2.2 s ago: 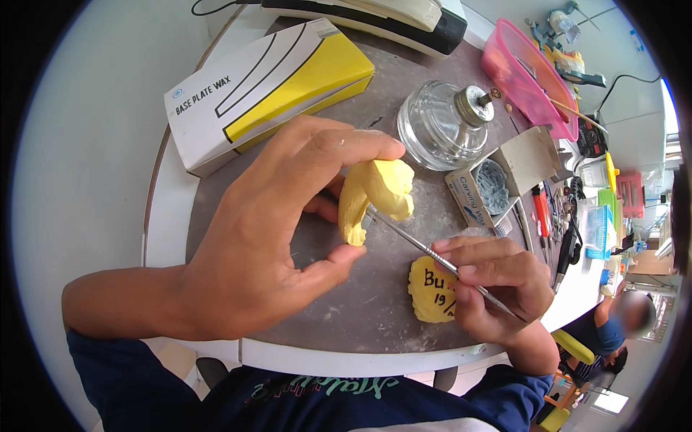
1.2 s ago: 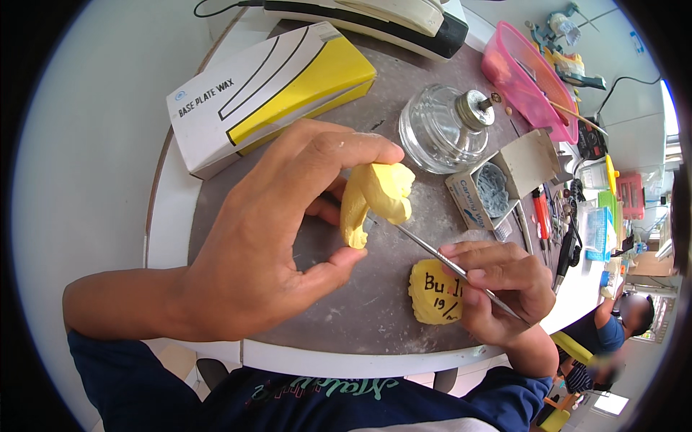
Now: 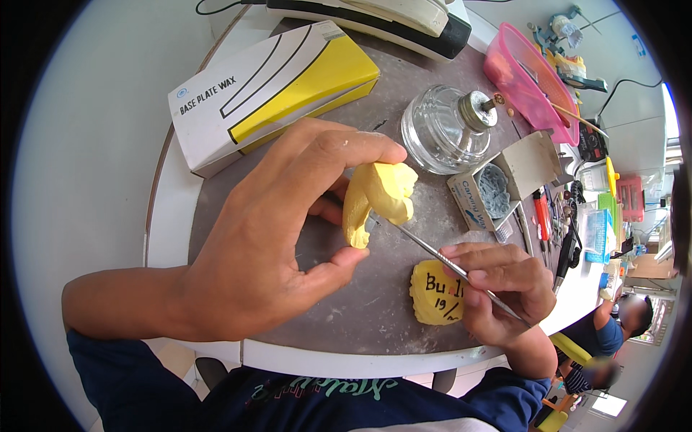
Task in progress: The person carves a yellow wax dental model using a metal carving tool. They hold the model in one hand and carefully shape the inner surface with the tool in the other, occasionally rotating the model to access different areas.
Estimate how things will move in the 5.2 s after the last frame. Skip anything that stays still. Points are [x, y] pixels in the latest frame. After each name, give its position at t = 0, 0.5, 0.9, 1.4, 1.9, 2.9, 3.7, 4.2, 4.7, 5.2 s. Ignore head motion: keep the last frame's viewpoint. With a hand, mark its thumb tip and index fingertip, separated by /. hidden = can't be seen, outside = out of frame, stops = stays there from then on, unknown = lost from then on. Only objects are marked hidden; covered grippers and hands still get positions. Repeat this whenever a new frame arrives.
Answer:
yellow dental arch model with gray wax teeth: [376, 197] [375, 196] [375, 195] [369, 186] [369, 190] [384, 203] [378, 197] [358, 174] [326, 238] [323, 277]
thin double-ended metal wax carver: [457, 270] [448, 266] [483, 272] [558, 186] [557, 200] [451, 266] [452, 275] [593, 274] [500, 270] hidden
silver-handled craft scalpel: [524, 228] [524, 228] [524, 228] [524, 228] [524, 228] [524, 228] [524, 228] [524, 228] [524, 228] [553, 241]
left hand: [348, 254]/[391, 154] [346, 252]/[395, 155] [346, 250]/[395, 153] [342, 252]/[382, 143] [332, 241]/[394, 141] [322, 237]/[408, 161] [324, 237]/[402, 151] [340, 246]/[356, 124] [318, 292]/[339, 203] [321, 314]/[327, 238]
right hand: [454, 287]/[471, 276] [450, 286]/[467, 277] [488, 285]/[501, 277] [566, 212]/[571, 198] [564, 246]/[574, 222] [457, 282]/[467, 268] [466, 292]/[473, 279] [584, 308]/[600, 282] [509, 289]/[510, 265] [553, 245]/[557, 224]

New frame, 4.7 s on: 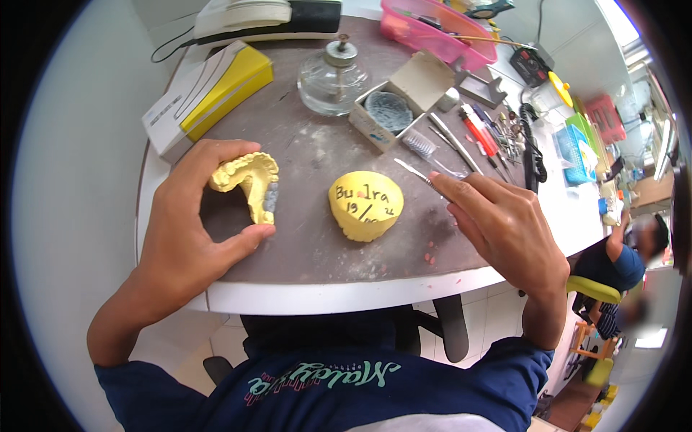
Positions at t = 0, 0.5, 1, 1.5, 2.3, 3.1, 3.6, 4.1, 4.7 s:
yellow dental arch model with gray wax teeth: [252, 180] [250, 207] [289, 240] [305, 245] [302, 241] [299, 243] [300, 242] [303, 249] [304, 253]
silver-handled craft scalpel: [455, 143] [502, 156] [420, 337] [379, 341] [371, 343] [367, 342] [365, 341] [372, 338] [368, 336]
left hand: [259, 232]/[254, 151] [264, 250]/[240, 168] [285, 313]/[266, 174] [292, 312]/[276, 188] [293, 314]/[266, 175] [295, 316]/[265, 176] [298, 314]/[266, 176] [298, 306]/[276, 198] [301, 306]/[281, 205]
right hand: [463, 210]/[449, 181] [506, 162]/[500, 138] [391, 324]/[421, 300] [333, 315]/[364, 309] [328, 315]/[351, 313] [327, 313]/[347, 310] [329, 314]/[349, 312] [331, 310]/[353, 308] [328, 306]/[351, 306]

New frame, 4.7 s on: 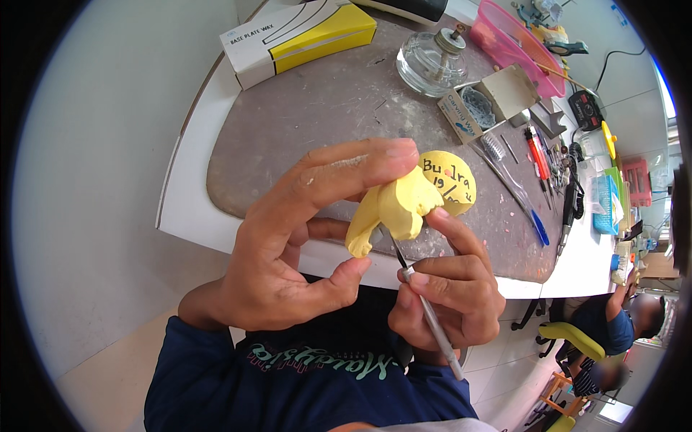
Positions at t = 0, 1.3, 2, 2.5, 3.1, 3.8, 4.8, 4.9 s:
left hand: [361, 268]/[395, 149] [366, 267]/[405, 169] [363, 268]/[406, 167] [363, 271]/[399, 160] [376, 282]/[364, 126] unknown

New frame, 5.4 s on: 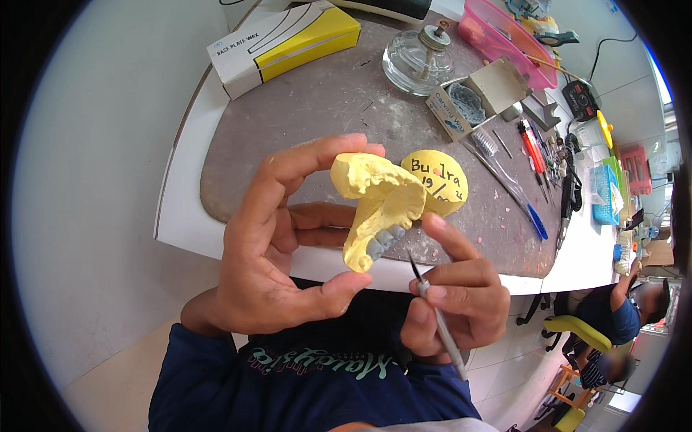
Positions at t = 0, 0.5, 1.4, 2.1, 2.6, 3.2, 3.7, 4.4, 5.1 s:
yellow dental arch model with gray wax teeth: [381, 203] [375, 205] [364, 208] [349, 215] [357, 227] [358, 226] [358, 225] [335, 203] [313, 248]
silver-handled craft scalpel: [440, 321] [434, 314] [455, 304] [417, 295] [409, 292] [408, 293] [407, 294] [411, 308] [391, 309]
right hand: [395, 292]/[423, 287] [395, 290]/[420, 283] [405, 287]/[438, 272] [379, 280]/[398, 260] [367, 281]/[383, 262] [369, 283]/[380, 261] [367, 285]/[379, 263] [388, 295]/[389, 273] [362, 282]/[386, 279]

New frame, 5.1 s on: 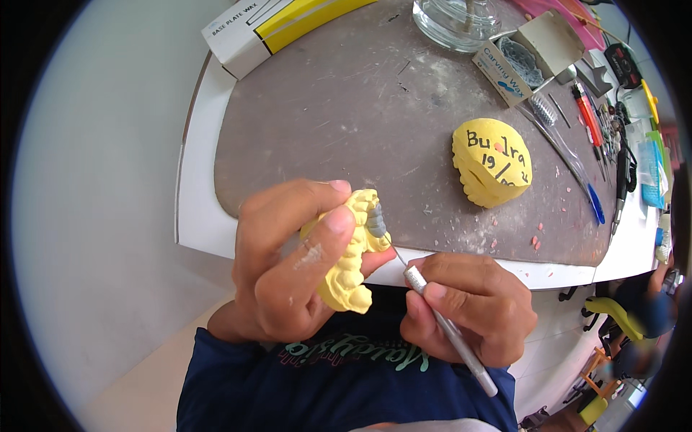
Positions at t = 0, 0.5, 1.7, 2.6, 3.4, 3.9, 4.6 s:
yellow dental arch model with gray wax teeth: [350, 248] [354, 249] [353, 247] [335, 185] [336, 185] [336, 186] [333, 180]
silver-handled craft scalpel: [442, 319] [439, 316] [442, 315] [474, 316] [407, 300] [408, 299] [422, 295]
left hand: [383, 254]/[346, 215] [384, 252]/[350, 219] [389, 257]/[347, 219] [351, 258]/[302, 140] [338, 258]/[303, 147] [340, 260]/[304, 147] [330, 253]/[305, 128]
right hand: [409, 284]/[438, 285] [390, 285]/[425, 276] [406, 278]/[437, 275] [442, 303]/[458, 292] [385, 283]/[402, 277] [387, 284]/[400, 277] [389, 294]/[412, 281]

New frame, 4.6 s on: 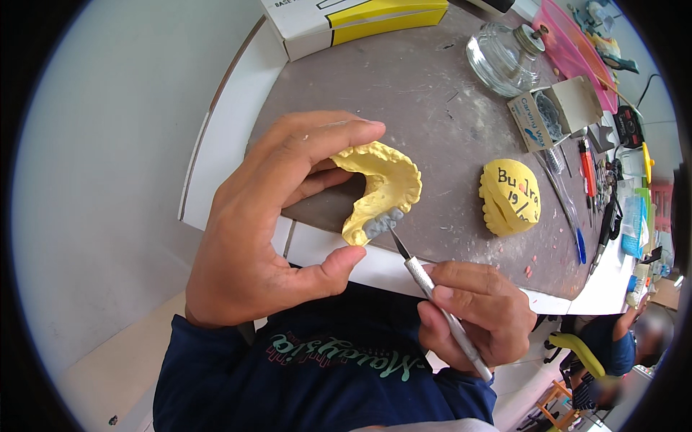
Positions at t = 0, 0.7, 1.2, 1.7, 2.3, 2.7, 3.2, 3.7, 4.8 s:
yellow dental arch model with gray wax teeth: [383, 187] [383, 187] [383, 187] [388, 179] [422, 217] [416, 216] [381, 237] [355, 262] [359, 268]
silver-handled craft scalpel: [441, 305] [436, 305] [437, 305] [483, 311] [488, 334] [459, 318] [494, 333] [440, 339] [436, 334]
left hand: [362, 256]/[366, 131] [360, 256]/[369, 130] [361, 256]/[367, 132] [368, 255]/[383, 182] [409, 273]/[438, 206] [398, 271]/[426, 214] [395, 269]/[402, 193] [387, 273]/[349, 242] [397, 281]/[358, 249]
right hand: [405, 301]/[438, 290] [404, 300]/[434, 289] [402, 300]/[431, 288] [444, 307]/[476, 296] [453, 310]/[484, 297] [437, 290]/[454, 284] [442, 306]/[472, 283] [386, 287]/[415, 289] [380, 280]/[412, 285]

